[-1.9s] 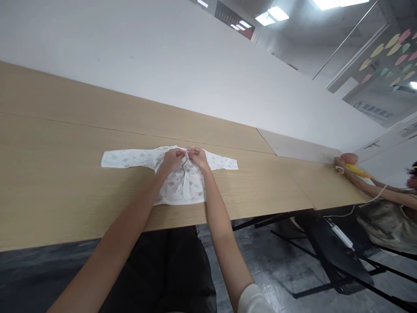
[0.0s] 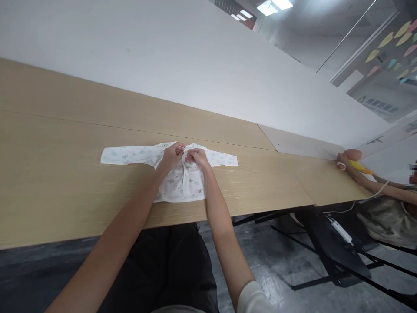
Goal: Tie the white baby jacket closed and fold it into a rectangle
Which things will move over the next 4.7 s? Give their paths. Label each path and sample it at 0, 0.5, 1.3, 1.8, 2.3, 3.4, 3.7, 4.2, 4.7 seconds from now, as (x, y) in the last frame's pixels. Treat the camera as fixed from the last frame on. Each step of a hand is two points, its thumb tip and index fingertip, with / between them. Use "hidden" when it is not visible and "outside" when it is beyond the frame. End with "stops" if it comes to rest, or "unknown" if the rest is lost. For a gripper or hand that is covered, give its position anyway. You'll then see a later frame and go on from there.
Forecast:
left hand: (182, 152)/(185, 148) (178, 159)/(181, 159) (185, 162)/(186, 164) (184, 162)/(188, 162) (185, 162)/(188, 161) (184, 161)/(185, 164) (183, 161)/(185, 164) (184, 162)/(186, 157) (186, 162)/(185, 157)
right hand: (187, 153)/(188, 154) (185, 156)/(186, 159) (190, 160)/(188, 162) stops

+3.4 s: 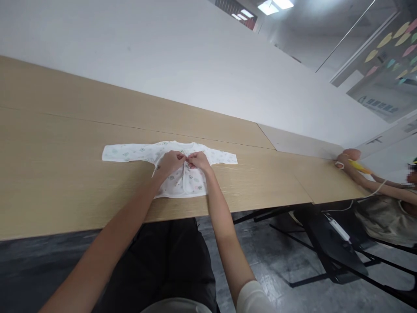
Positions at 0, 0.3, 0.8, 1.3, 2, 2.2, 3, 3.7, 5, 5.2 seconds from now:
left hand: (184, 158)/(185, 162) (183, 159)/(185, 162) (184, 159)/(186, 155) (186, 159)/(185, 155) (183, 158)/(183, 157) (183, 158)/(186, 156) (179, 158)/(184, 154) (181, 165)/(184, 165) (186, 170)/(188, 171) (186, 169)/(188, 170)
right hand: (186, 160)/(187, 161) (188, 160)/(188, 161) (188, 160)/(188, 161) (188, 160)/(188, 161) (189, 159)/(189, 159) (189, 159)/(188, 160) (182, 167)/(187, 165) (188, 168)/(188, 166) stops

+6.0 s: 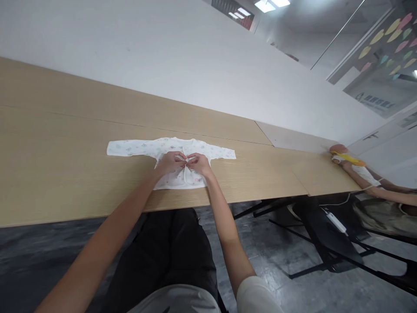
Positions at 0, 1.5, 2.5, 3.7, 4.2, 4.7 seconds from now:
left hand: (188, 163)/(186, 161) (183, 151)/(183, 144) (156, 143)/(155, 142) (111, 182)/(126, 174) unknown
right hand: (186, 165)/(187, 160) (197, 156)/(193, 158) (208, 145)/(213, 148) (233, 179)/(229, 177) (236, 166)/(232, 163) (188, 180)/(181, 173)

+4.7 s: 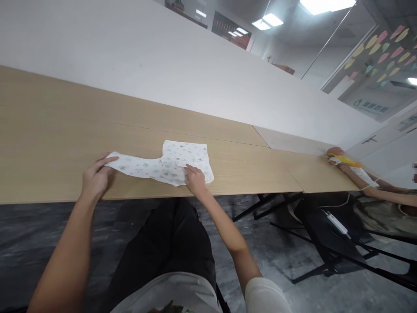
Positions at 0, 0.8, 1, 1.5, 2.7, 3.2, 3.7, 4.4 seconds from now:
white patterned baby jacket: (184, 163) (185, 162) (184, 162) (185, 161) (185, 163) (183, 152) stops
left hand: (113, 166)/(117, 159) (125, 165)/(119, 158) (126, 165)/(118, 153) (183, 172)/(183, 155) (161, 173)/(166, 171) (164, 145)/(158, 138) (162, 148)/(160, 140) (153, 148)/(154, 147)
right hand: (189, 174)/(183, 168) (182, 178)/(177, 177) (182, 175)/(175, 173) (181, 155)/(179, 155) (211, 174)/(203, 173) (202, 150)/(204, 145) (203, 155)/(204, 150) (211, 154)/(209, 155)

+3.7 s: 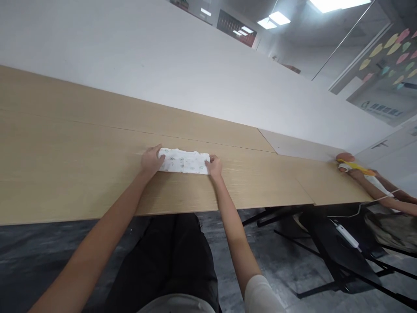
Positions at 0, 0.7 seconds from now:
left hand: (163, 156)/(162, 146) (153, 156)/(155, 153)
right hand: (207, 162)/(208, 157) (216, 162)/(213, 162)

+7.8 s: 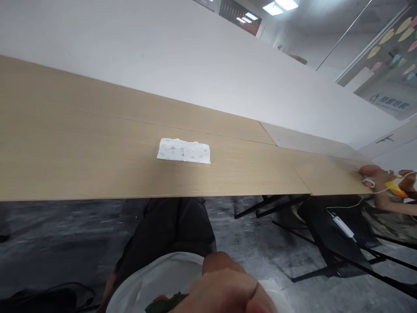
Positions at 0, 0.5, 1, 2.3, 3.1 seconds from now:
white patterned baby jacket: (184, 150) (184, 150) (184, 150) (185, 141) (183, 174)

